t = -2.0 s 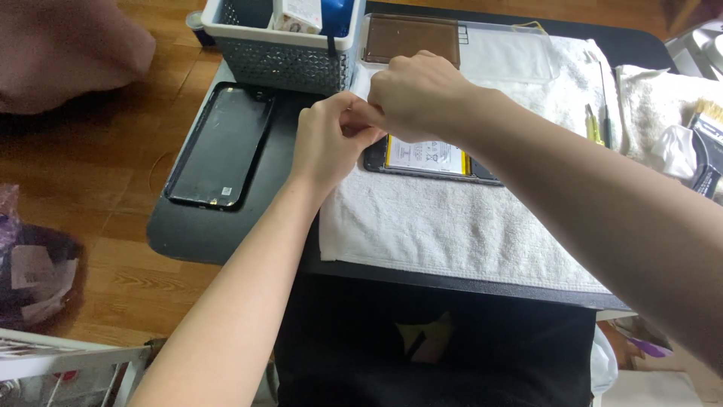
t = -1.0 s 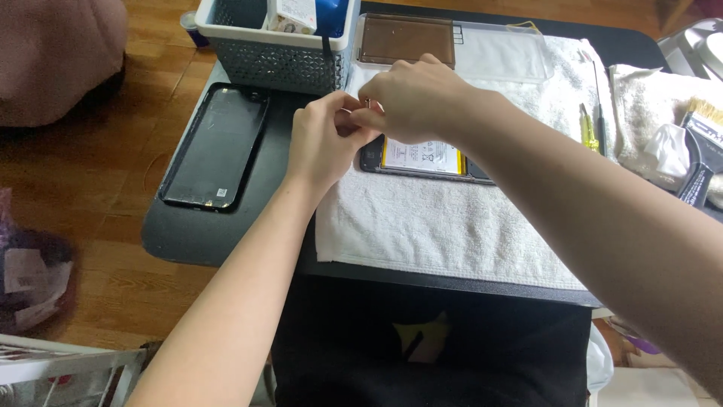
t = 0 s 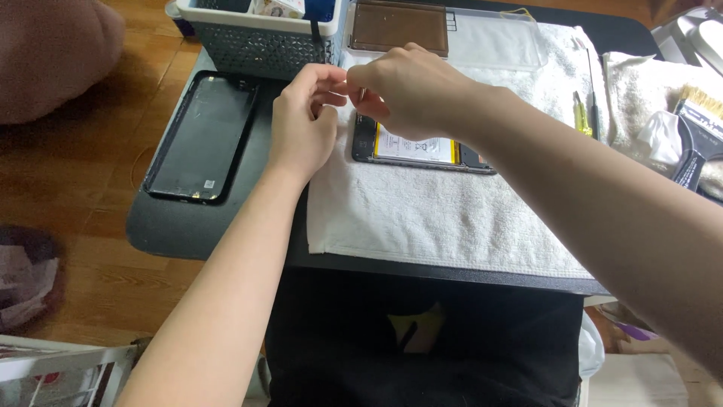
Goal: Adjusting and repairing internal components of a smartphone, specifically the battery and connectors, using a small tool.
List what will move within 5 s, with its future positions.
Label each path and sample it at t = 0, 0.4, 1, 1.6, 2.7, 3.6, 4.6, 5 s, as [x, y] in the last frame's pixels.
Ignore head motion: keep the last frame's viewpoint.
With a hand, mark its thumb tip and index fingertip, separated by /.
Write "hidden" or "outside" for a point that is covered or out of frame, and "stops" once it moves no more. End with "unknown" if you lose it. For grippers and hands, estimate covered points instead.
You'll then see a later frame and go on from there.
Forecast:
small silver precision screwdriver: [360, 93] [362, 94] [403, 105] [459, 102] [460, 108] [460, 109] [455, 111] [453, 111]
left hand: [322, 112]/[348, 81] [319, 114]/[351, 86] [340, 116]/[364, 101] [368, 50]/[379, 38] [369, 74]/[368, 56] [375, 72]/[375, 49] [385, 70]/[385, 49] [386, 62]/[389, 36]
right hand: [364, 103]/[371, 111] [367, 105]/[366, 114] [404, 98]/[404, 105] [460, 99]/[456, 110] [461, 108]/[457, 117] stops

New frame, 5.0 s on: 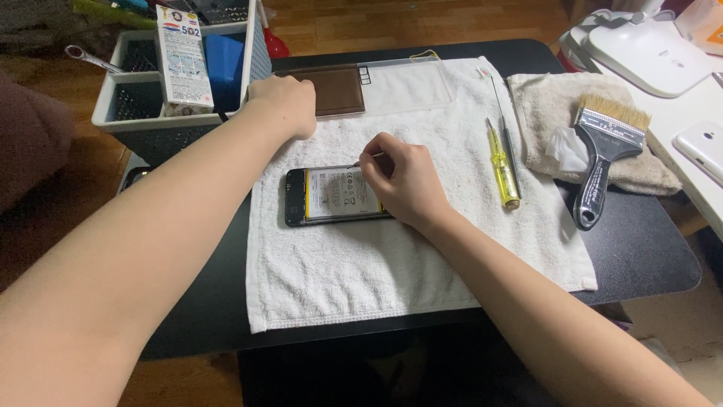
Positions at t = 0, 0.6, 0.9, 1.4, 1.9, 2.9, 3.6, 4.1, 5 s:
small silver precision screwdriver: [364, 162] [364, 161] [365, 161] [365, 160] [366, 157] [341, 148] stops
left hand: [304, 122]/[304, 98] [300, 112]/[311, 102] [305, 112]/[318, 105] [301, 129]/[322, 112] [314, 135]/[336, 137] [324, 158]/[328, 141] stops
right hand: [368, 162]/[367, 168] [366, 160]/[365, 161] [365, 160]/[365, 160] [368, 161]/[366, 166] [367, 155]/[366, 150] [344, 129]/[340, 143] [336, 135]/[336, 149] [338, 134]/[336, 148] [342, 142]/[340, 150]

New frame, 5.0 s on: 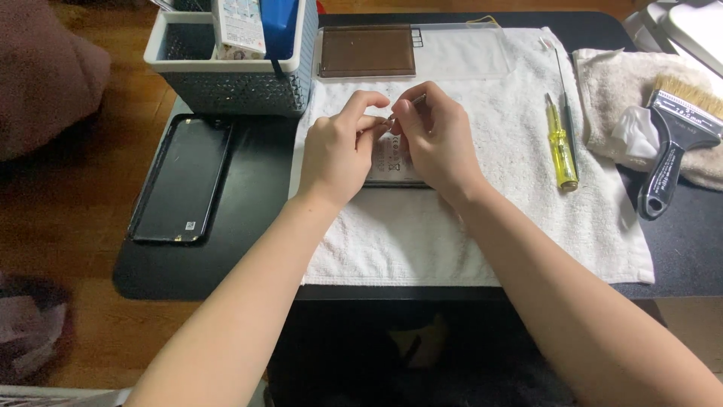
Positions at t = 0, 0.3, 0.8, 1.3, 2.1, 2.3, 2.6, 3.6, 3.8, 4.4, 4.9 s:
small silver precision screwdriver: [402, 110] [404, 106] [405, 109] [401, 112] [404, 108] [405, 111] [407, 113] [527, 120] [532, 130] [501, 125] [500, 127]
left hand: [381, 121]/[385, 108] [376, 116]/[380, 104] [381, 121]/[380, 113] [382, 124]/[381, 121] [381, 116]/[377, 117] [384, 122]/[379, 119] [390, 129]/[380, 121] [412, 134]/[410, 129] [431, 145]/[434, 134] [415, 152]/[437, 157] [423, 154]/[438, 171]
right hand: [400, 105]/[395, 114] [399, 99]/[394, 110] [401, 105]/[392, 111] [400, 109]/[392, 111] [392, 98]/[387, 116] [396, 103]/[397, 119] [397, 106]/[401, 120] [509, 126]/[512, 139] [510, 129]/[512, 143] [480, 130]/[480, 139] [485, 133]/[486, 146]

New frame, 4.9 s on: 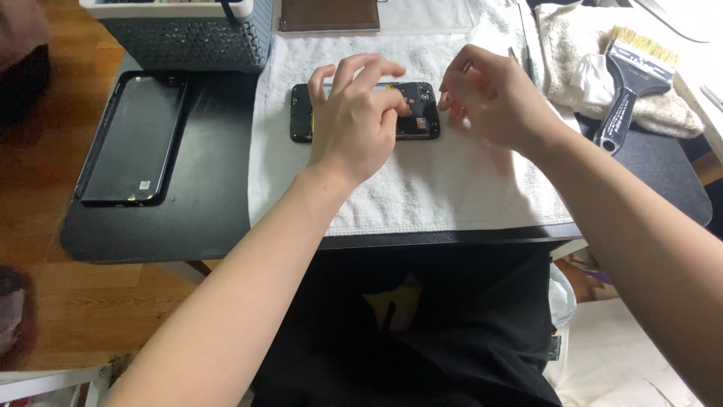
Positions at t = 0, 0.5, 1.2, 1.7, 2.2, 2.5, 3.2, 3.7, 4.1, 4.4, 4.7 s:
small silver precision screwdriver: [463, 72] [456, 83] [453, 90] [445, 103] [444, 104] [442, 102] [441, 104] [441, 105] [442, 104] [443, 104] [443, 96]
left hand: [388, 103]/[404, 121] [367, 83]/[390, 99] [361, 80]/[386, 97] [430, 124]/[431, 71] [439, 118]/[447, 80] [436, 118]/[442, 68] [434, 124]/[442, 72] [430, 121]/[442, 76] stops
right hand: [448, 80]/[450, 93] [446, 94]/[443, 102] [434, 96]/[442, 109] [429, 58]/[488, 110] [436, 83]/[472, 118] [449, 94]/[449, 101] [437, 107]/[433, 110] [420, 104]/[451, 126] [431, 85]/[465, 124] [439, 106]/[447, 118] [427, 105]/[461, 126]

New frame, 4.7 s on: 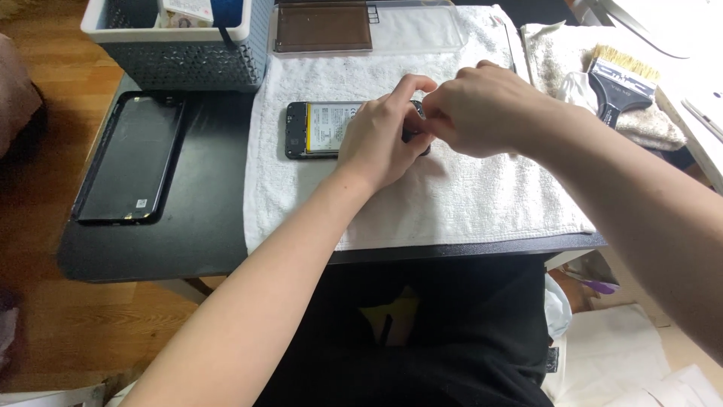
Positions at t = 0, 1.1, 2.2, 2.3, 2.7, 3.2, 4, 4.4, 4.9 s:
small silver precision screwdriver: [434, 112] [431, 84] [411, 95] [410, 95] [409, 97] [409, 99] [405, 99] [406, 97] [380, 84]
left hand: [426, 137]/[432, 94] [367, 99]/[389, 68] [314, 70]/[304, 53] [316, 71]/[304, 52] [315, 69]/[306, 51] [311, 66]/[303, 46] [319, 55]/[321, 34] [318, 50]/[335, 52] [344, 83]/[347, 80]
right hand: [420, 121]/[453, 141] [410, 101]/[415, 112] [393, 94]/[399, 109] [394, 95]/[399, 110] [393, 96]/[399, 110] [392, 96]/[398, 112] [392, 96]/[399, 114] [390, 94]/[397, 111] [378, 90]/[387, 95]

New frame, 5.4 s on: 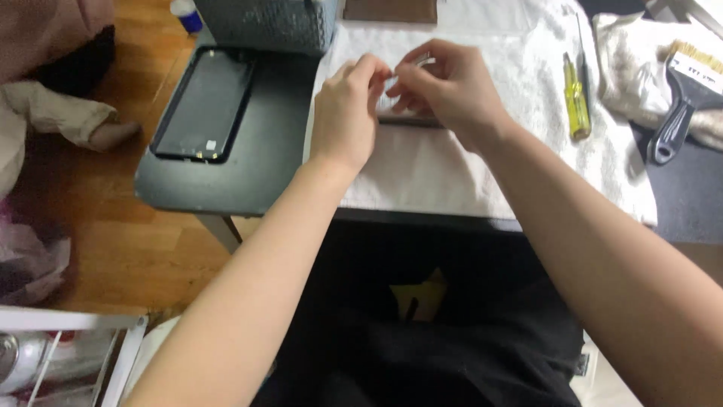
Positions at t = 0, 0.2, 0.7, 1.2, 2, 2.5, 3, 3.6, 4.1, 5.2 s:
small silver precision screwdriver: [411, 68] [416, 63] [425, 77] [423, 82] [424, 82] [427, 82] [428, 83] [432, 80] [437, 80] [437, 75]
left hand: [379, 81]/[386, 82] [384, 85]/[392, 82] [393, 87]/[400, 82] [394, 94]/[402, 81] [401, 108]/[398, 88] [390, 107]/[404, 78] [392, 101]/[399, 80] [396, 92]/[405, 84] [397, 88]/[415, 83] [299, 95]/[319, 53]
right hand: [395, 69]/[398, 72] [407, 63]/[409, 74] [417, 76]/[413, 81] [414, 81]/[412, 82] [415, 79]/[419, 94] [417, 77]/[421, 87] [413, 80]/[414, 89] [417, 72]/[417, 95] [420, 69]/[424, 94] [418, 79]/[424, 88]

